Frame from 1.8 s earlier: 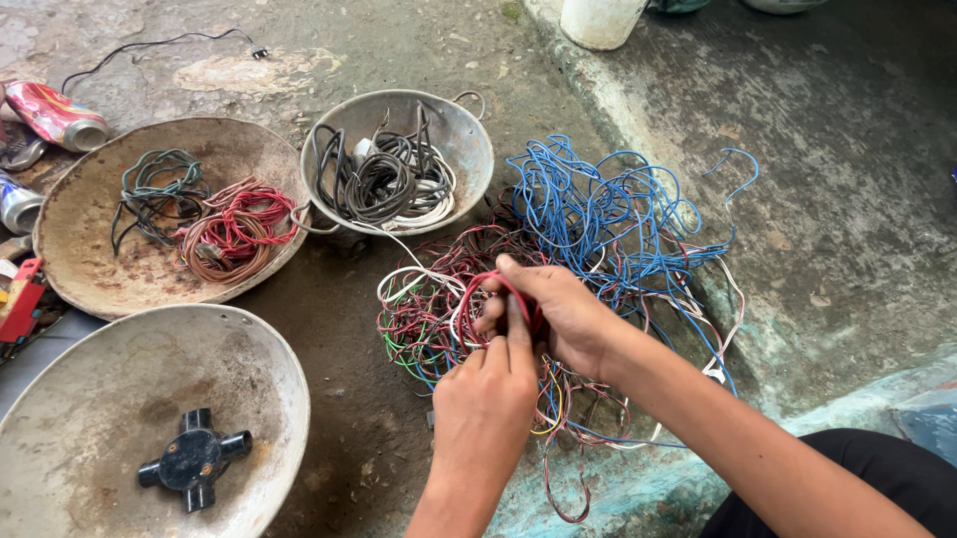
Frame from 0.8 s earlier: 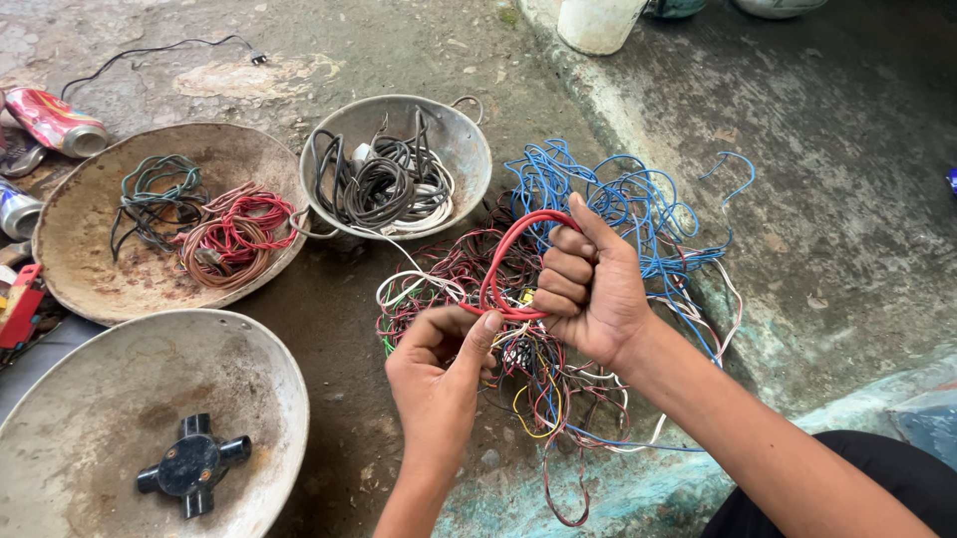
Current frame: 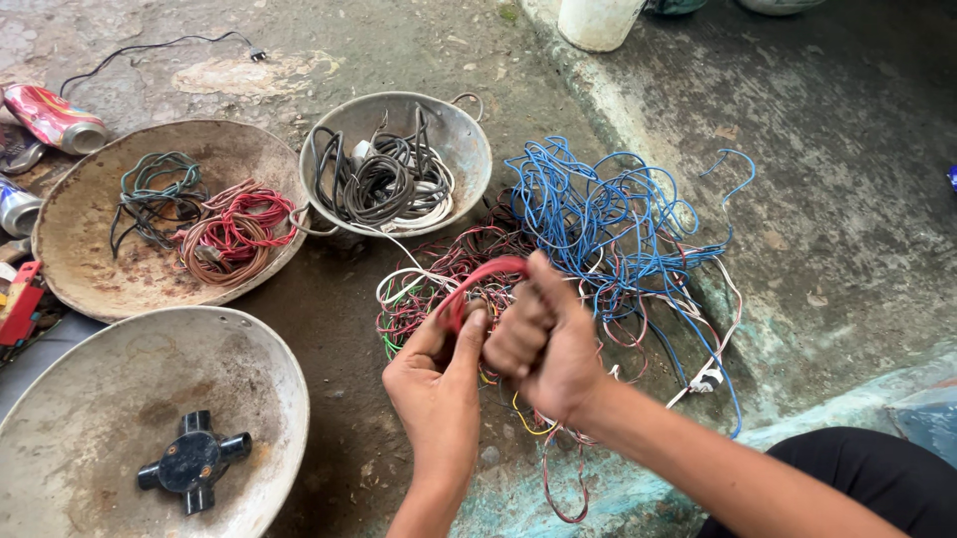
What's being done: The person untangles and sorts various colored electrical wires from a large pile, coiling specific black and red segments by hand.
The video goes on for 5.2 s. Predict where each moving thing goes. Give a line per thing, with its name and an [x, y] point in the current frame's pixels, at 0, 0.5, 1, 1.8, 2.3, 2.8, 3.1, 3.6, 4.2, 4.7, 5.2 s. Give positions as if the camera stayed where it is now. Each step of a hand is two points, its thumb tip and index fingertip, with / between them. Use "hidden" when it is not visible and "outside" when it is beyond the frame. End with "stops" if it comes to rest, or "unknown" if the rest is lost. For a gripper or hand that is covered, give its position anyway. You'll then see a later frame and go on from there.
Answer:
red coiled cable: [490, 287] [485, 291] [488, 324] [491, 343] [503, 318] [504, 320] [509, 323] [511, 322] [460, 300] stops
left hand: [478, 318]/[473, 297] [452, 302]/[475, 303] [442, 294]/[438, 362] [446, 295]/[450, 313] [473, 311]/[459, 283] [478, 320]/[458, 289] [478, 321]/[467, 296] [474, 314]/[481, 307] [423, 298]/[426, 287] [433, 300]/[434, 284] [422, 298]/[424, 285]
right hand: [547, 256]/[558, 325] [508, 250]/[511, 274] [505, 248]/[524, 303] [498, 267]/[544, 317] [523, 245]/[555, 299] [522, 247]/[553, 300] [519, 252]/[555, 301] [537, 229]/[544, 298] [483, 292]/[493, 272] [494, 283]/[501, 263] [499, 270]/[489, 289]

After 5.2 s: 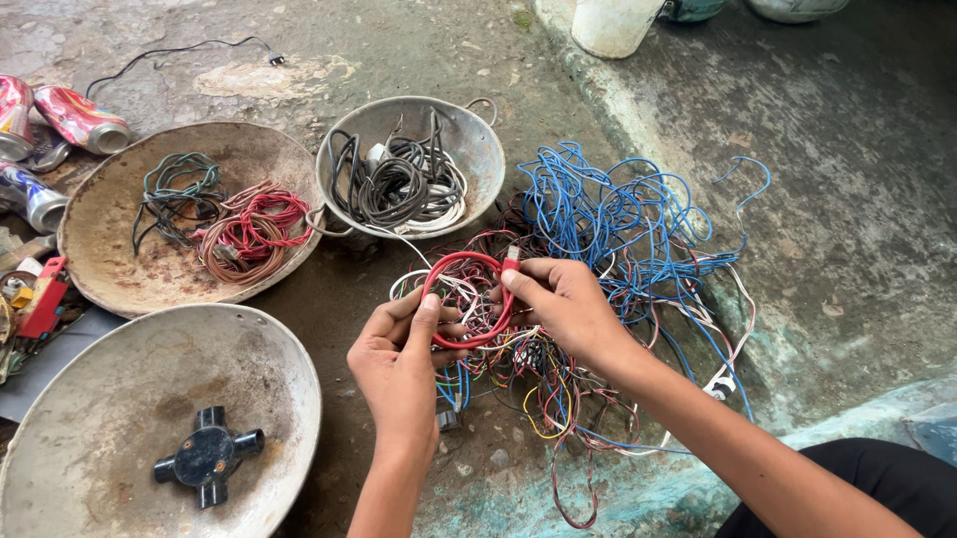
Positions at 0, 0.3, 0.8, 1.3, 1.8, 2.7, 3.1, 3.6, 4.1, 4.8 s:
red coiled cable: [468, 299] [466, 300] [481, 288] [519, 270] [517, 272] [524, 295] [504, 298] [501, 289] [511, 276] [503, 273]
left hand: [430, 299]/[433, 286] [424, 299]/[429, 286] [437, 296]/[442, 278] [485, 328]/[481, 303] [500, 339]/[510, 328] [515, 331]/[515, 321] [478, 316]/[492, 311] [464, 310]/[478, 293] [486, 326]/[481, 297] [482, 313]/[483, 319]
right hand: [507, 272]/[496, 291] [518, 267]/[502, 286] [527, 254]/[505, 270] [560, 225]/[543, 251] [565, 230]/[538, 256] [559, 262]/[539, 284] [549, 268]/[528, 292] [552, 260]/[527, 276] [567, 246]/[546, 262] [566, 243]/[536, 260]

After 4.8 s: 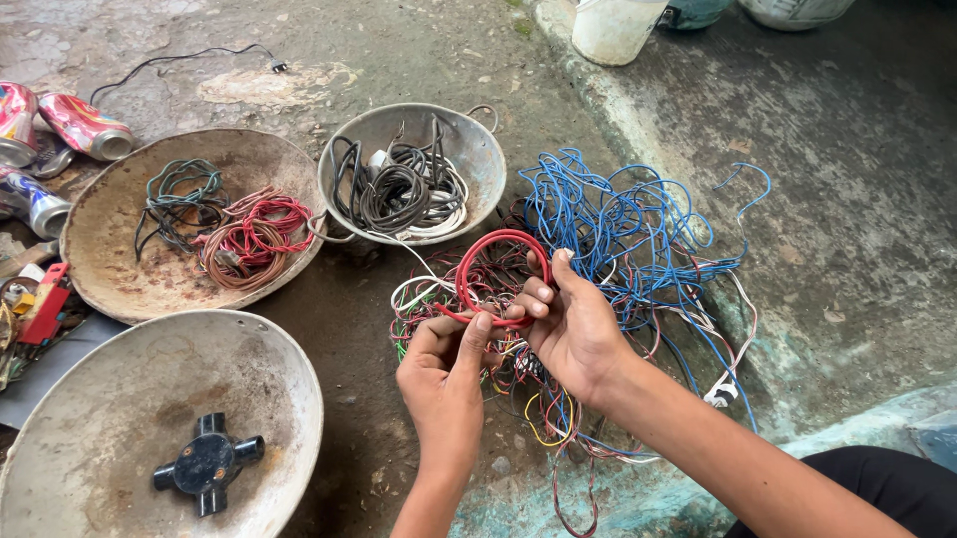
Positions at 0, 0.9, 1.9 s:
left hand: [481, 318]/[482, 323] [455, 314]/[459, 305] [460, 313]/[447, 303]
right hand: [565, 248]/[535, 264] [555, 246]/[540, 285] [562, 244]/[512, 279]

